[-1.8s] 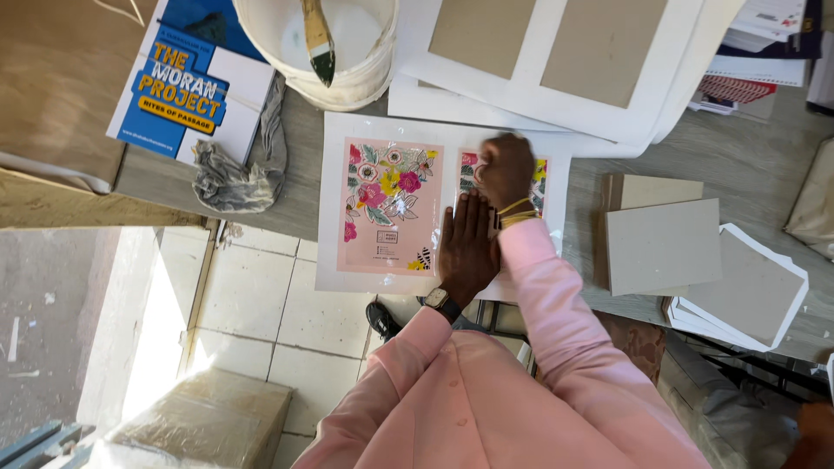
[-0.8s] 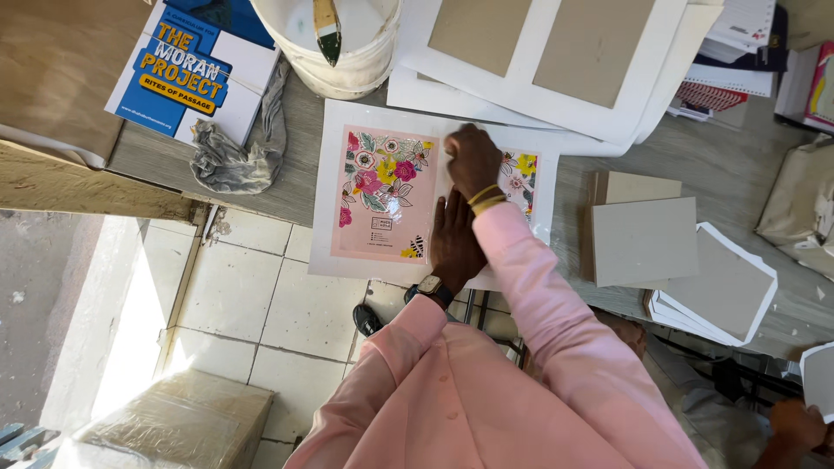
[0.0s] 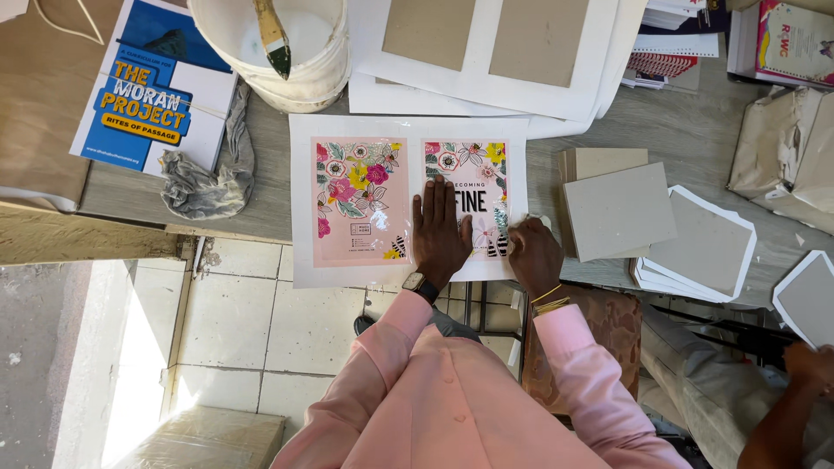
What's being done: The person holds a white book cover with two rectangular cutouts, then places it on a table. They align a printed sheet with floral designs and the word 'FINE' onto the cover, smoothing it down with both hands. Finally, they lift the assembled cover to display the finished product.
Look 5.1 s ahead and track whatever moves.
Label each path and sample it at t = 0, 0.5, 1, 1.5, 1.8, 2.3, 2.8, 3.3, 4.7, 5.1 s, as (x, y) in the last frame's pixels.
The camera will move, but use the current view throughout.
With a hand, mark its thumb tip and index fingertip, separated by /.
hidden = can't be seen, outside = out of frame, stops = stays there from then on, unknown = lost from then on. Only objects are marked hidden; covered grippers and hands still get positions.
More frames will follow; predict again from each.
small pale wiping cloth: (532, 227) (507, 136) (428, 130) (523, 175) (530, 242) (499, 156) (426, 146) (432, 246) (467, 246) (503, 252)
left hand: (473, 220)/(452, 186) (474, 220)/(453, 186) (477, 226)/(455, 192) (476, 222)/(454, 187) (474, 220)/(453, 187) (472, 221)/(452, 187) (416, 223)/(422, 197) (406, 225)/(409, 189) (441, 224)/(455, 198) (453, 227)/(452, 203)
right hand: (517, 243)/(513, 243) (508, 150)/(505, 150) (425, 157)/(420, 153) (517, 186)/(514, 189) (519, 262)/(511, 261) (501, 147)/(492, 150) (426, 166)/(420, 164) (438, 253)/(432, 248) (466, 262)/(457, 265) (494, 265)/(487, 265)

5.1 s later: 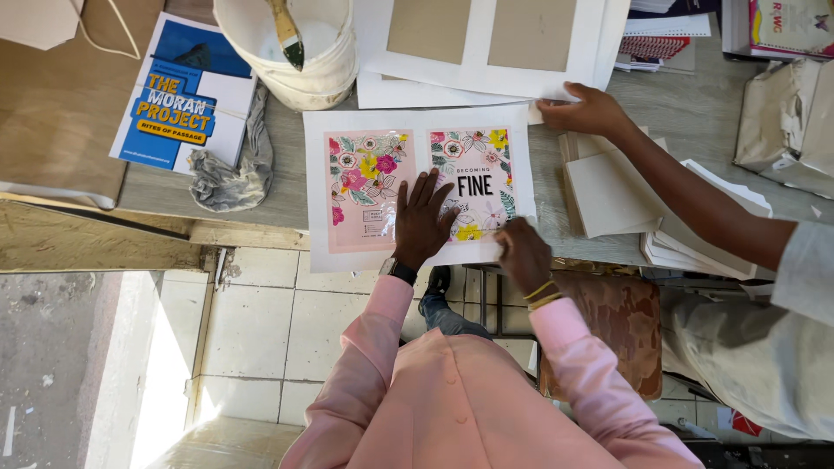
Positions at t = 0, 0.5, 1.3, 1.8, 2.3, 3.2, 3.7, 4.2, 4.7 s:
small pale wiping cloth: (511, 234) (531, 173) (500, 121) (542, 230) (525, 132) (517, 132) (480, 131) (439, 130) (526, 133)
right hand: (503, 249)/(496, 249) (520, 189)/(515, 190) (487, 144)/(482, 138) (526, 246)/(521, 244) (507, 152)/(507, 146) (501, 153)/(500, 143) (466, 151)/(458, 142) (434, 149)/(436, 137) (513, 149)/(505, 142)

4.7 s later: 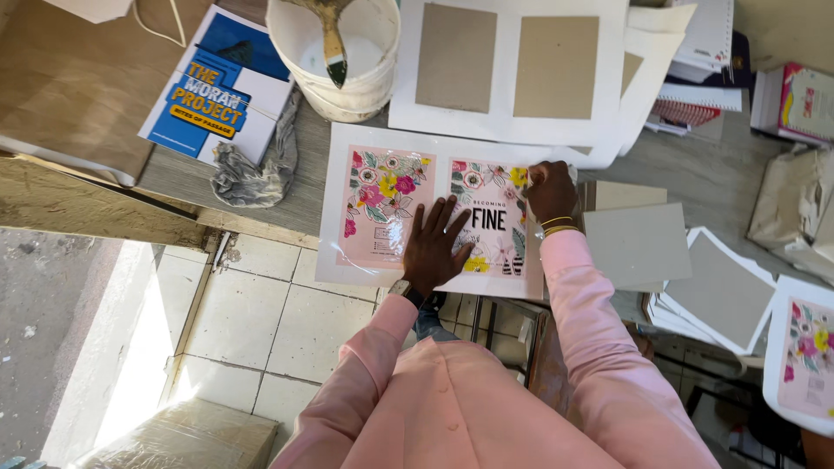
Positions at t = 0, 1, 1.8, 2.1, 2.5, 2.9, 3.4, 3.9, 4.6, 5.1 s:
small pale wiping cloth: (550, 175) (550, 194) (517, 275) (511, 279) (514, 271) (489, 265) (543, 269) (549, 181) (516, 168) (472, 162)
left hand: (478, 251)/(473, 216) (474, 249)/(473, 216) (468, 242)/(474, 220) (466, 241)/(473, 220) (457, 240)/(472, 224) (451, 237)/(469, 225) (474, 260)/(467, 216) (469, 254)/(468, 218) (447, 237)/(455, 212) (429, 236)/(444, 202)
right hand: (534, 188)/(528, 181) (533, 203)/(527, 204) (495, 283)/(490, 280) (488, 285)/(484, 283) (496, 282)/(490, 280) (468, 278)/(463, 279) (527, 278)/(522, 276) (528, 194)/(527, 189) (501, 186)/(496, 177) (451, 185)/(445, 181)

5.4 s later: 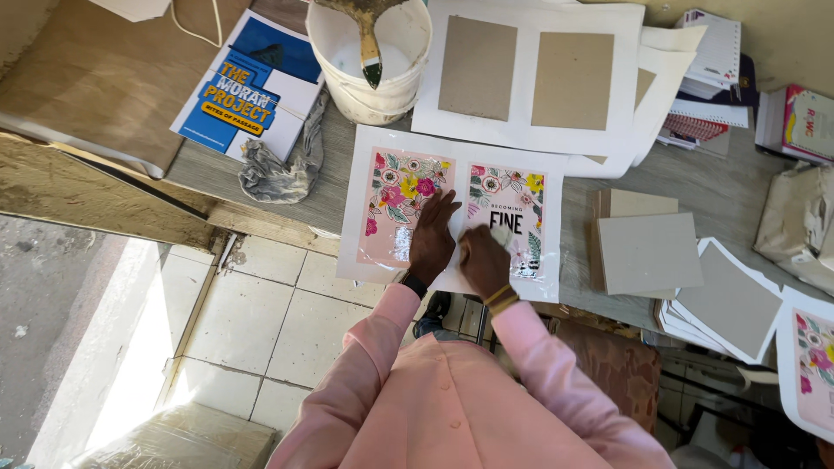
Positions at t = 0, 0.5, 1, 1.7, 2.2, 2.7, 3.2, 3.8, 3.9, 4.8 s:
small pale wiping cloth: (490, 236) (488, 204) (532, 173) (521, 259) (492, 250) (564, 273) (524, 269) (565, 193) (568, 179) (567, 217)
left hand: (450, 221)/(464, 203) (459, 227)/(466, 205) (481, 235)/(478, 209) (480, 230)/(479, 212) (485, 232)/(482, 214) (485, 233)/(482, 216) (484, 231)/(481, 215) (482, 230)/(480, 215) stops
right hand: (469, 261)/(464, 250) (466, 227)/(467, 221) (515, 189)/(513, 182) (503, 272)/(499, 269) (471, 273)/(469, 264) (534, 286)/(529, 284) (499, 282)/(495, 282) (548, 204)/(543, 202) (550, 191)/(544, 188) (547, 225)/(543, 223)

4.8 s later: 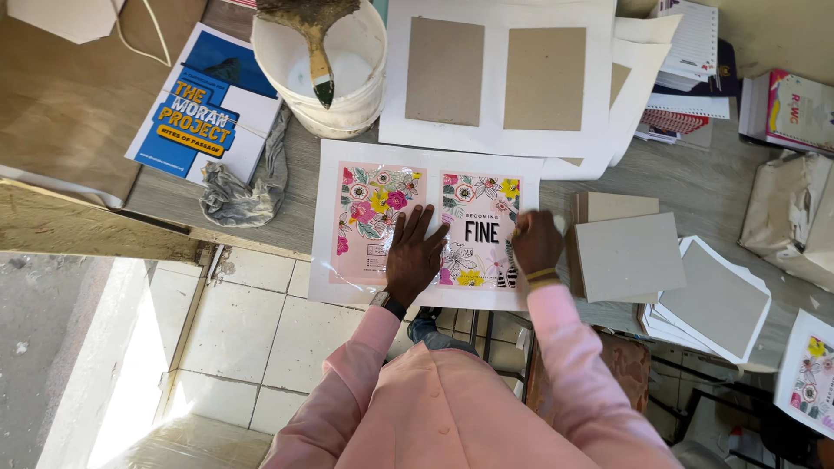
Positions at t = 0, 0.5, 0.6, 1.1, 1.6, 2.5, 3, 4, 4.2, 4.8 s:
small pale wiping cloth: (545, 223) (465, 180) (468, 183) (468, 239) (491, 266) (457, 195) (543, 279) (550, 295) (522, 309) (539, 303)
left hand: (449, 244)/(453, 230) (443, 238)/(443, 219) (440, 237)/(437, 217) (433, 232)/(427, 211) (435, 230)/(430, 215) (422, 232)/(433, 214) (459, 250)/(444, 215) (448, 240)/(448, 216) (448, 240)/(447, 216) (441, 240)/(446, 218)
right hand: (525, 232)/(521, 230) (452, 202)/(449, 191) (447, 203)/(441, 194) (459, 257)/(449, 252) (479, 270)/(473, 261) (439, 213)/(432, 209) (524, 287)/(518, 283) (525, 294)/(522, 292) (503, 300)/(499, 297) (519, 294)/(516, 292)

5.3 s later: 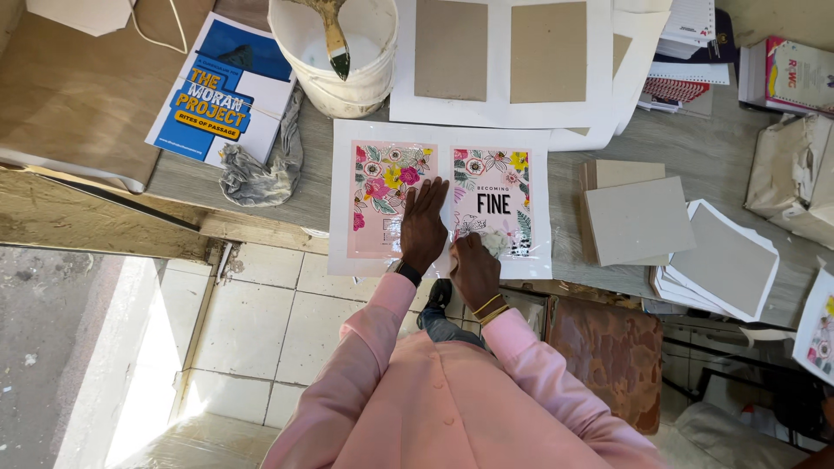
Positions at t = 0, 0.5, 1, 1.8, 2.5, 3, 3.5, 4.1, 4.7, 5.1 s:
floral 'Becoming FINE' book cover sheet: (442, 199) (442, 199) (442, 199) (442, 199) (442, 199) (439, 201) (440, 200) (443, 202) (444, 203) (457, 208)
small pale wiping cloth: (487, 244) (470, 164) (555, 167) (499, 188) (463, 46) stops
left hand: (441, 212)/(454, 183) (458, 211)/(445, 181) (459, 211)/(457, 197) (439, 205)/(453, 189) (399, 278)/(400, 282) (414, 260)/(416, 249) (409, 263)/(413, 254) (411, 263)/(413, 255) (411, 259)/(408, 251) (406, 287)/(400, 261)
right hand: (458, 262)/(457, 261) (458, 189)/(455, 182) (529, 177)/(531, 169) (478, 210)/(475, 208) (515, 277)/(500, 291) (521, 284)/(518, 288) (522, 282)/(526, 264) (537, 270)/(537, 278) (513, 258)/(507, 255) (547, 289)/(561, 265)

